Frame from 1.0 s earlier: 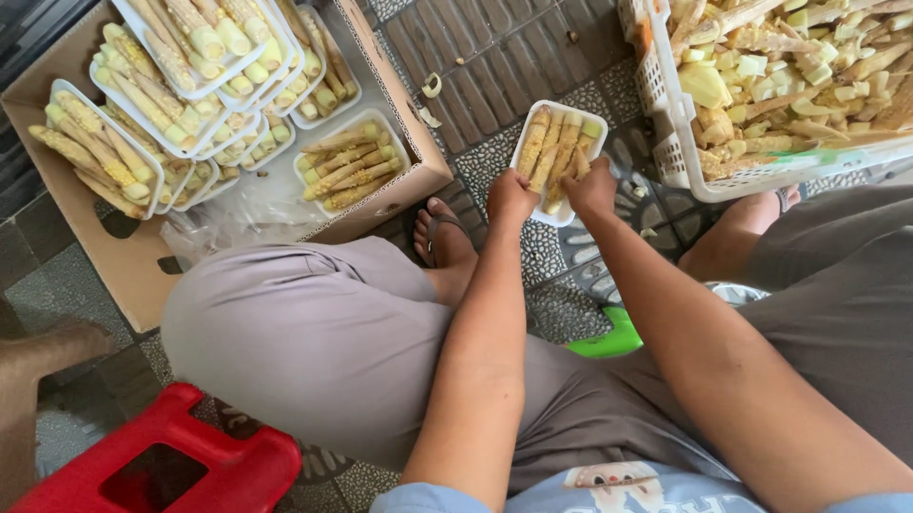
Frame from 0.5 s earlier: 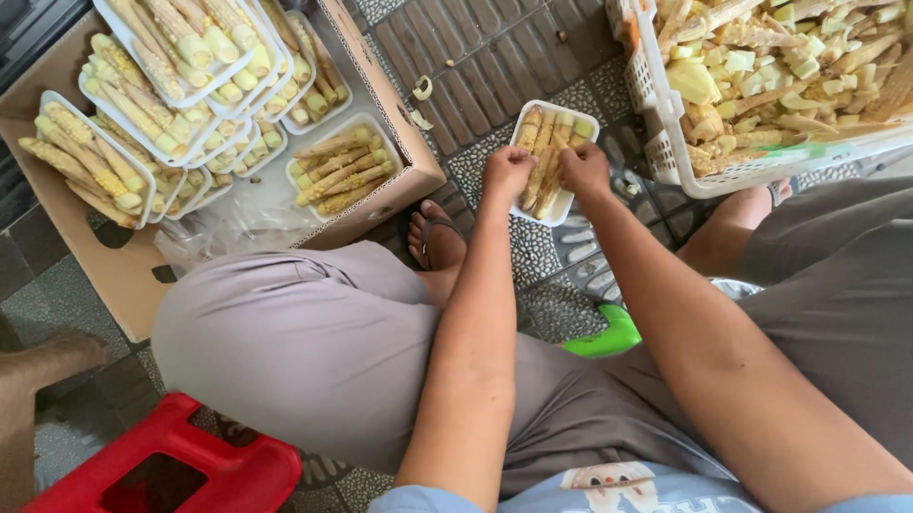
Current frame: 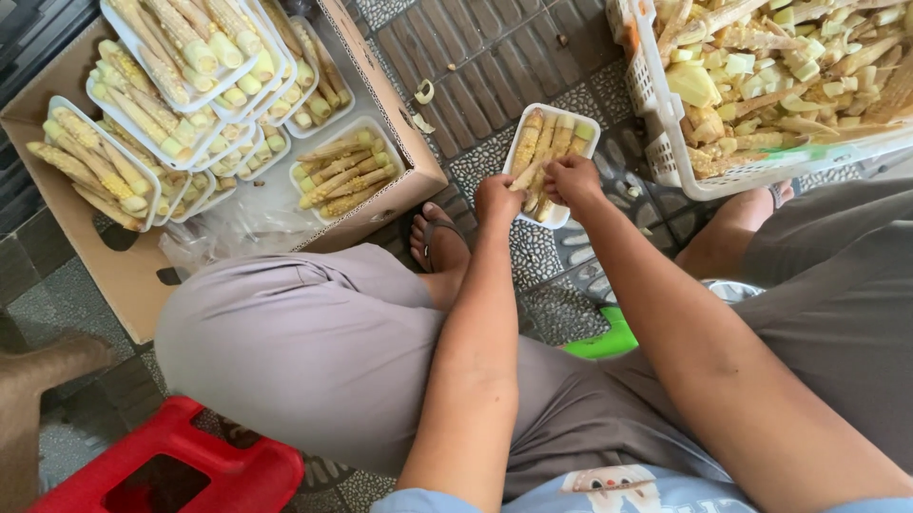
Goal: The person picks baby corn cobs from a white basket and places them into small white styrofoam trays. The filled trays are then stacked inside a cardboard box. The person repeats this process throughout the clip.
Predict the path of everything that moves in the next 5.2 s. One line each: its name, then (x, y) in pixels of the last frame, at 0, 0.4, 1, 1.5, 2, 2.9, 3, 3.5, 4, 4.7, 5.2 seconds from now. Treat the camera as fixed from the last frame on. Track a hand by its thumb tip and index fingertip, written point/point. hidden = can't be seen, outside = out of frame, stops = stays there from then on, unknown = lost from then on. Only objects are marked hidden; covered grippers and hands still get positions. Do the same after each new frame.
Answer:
pale tapered baby corn cob: hidden hidden hidden hidden outside outside outside outside (504, 85) (493, 115) (551, 129)
small bunch of baby corn cobs: hidden hidden hidden hidden hidden outside outside outside (587, 156) (589, 148) (588, 172)
left hand: (528, 189)/(516, 177) (527, 187)/(509, 184) (502, 177)/(498, 170) (678, 59)/(676, 47) (734, 46)/(750, 24) outside outside (536, 20)/(528, 15) (484, 105)/(468, 107) (489, 97)/(470, 93) (561, 126)/(545, 111)
right hand: (547, 162)/(550, 165) (582, 168)/(578, 170) (582, 153)/(582, 156) outside (870, 18)/(855, 3) outside outside outside (579, 163)/(590, 150) (580, 140)/(587, 151) (572, 188)/(586, 185)

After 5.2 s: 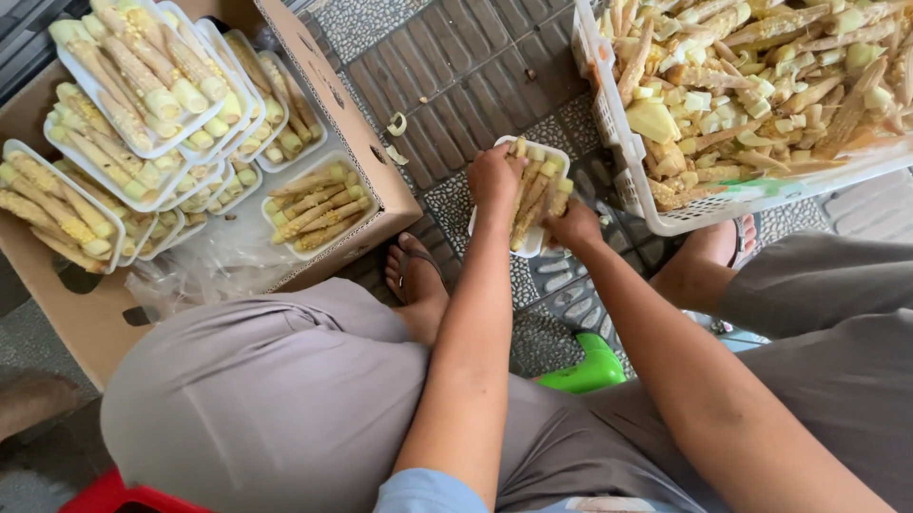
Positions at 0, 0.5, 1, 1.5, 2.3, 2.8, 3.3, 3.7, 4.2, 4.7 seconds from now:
white styrofoam tray of baby corn: (525, 197) (525, 197) (525, 197) (527, 193) (368, 90) (243, 198) (272, 181) (284, 179) (280, 177) (193, 208)
pale tapered baby corn cob: (516, 161) (518, 159) (520, 169) (516, 182) (359, 74) (235, 168) (267, 156) (278, 153) (274, 148) hidden
small bunch of baby corn cobs: (553, 204) (547, 207) (548, 205) (546, 209) (421, 95) (279, 221) (290, 217) (300, 213) (297, 211) hidden
left hand: (526, 159)/(510, 144) (524, 152)/(516, 146) (528, 166)/(521, 147) (490, 194)/(488, 183) unknown
right hand: (538, 220)/(552, 215) (541, 217)/(558, 213) (540, 218)/(559, 211) (562, 188)/(561, 191) (449, 30)/(455, 45) (288, 196)/(293, 199) (288, 190)/(303, 191) (294, 191)/(320, 189) (304, 177)/(314, 180) (284, 191)/(297, 211)

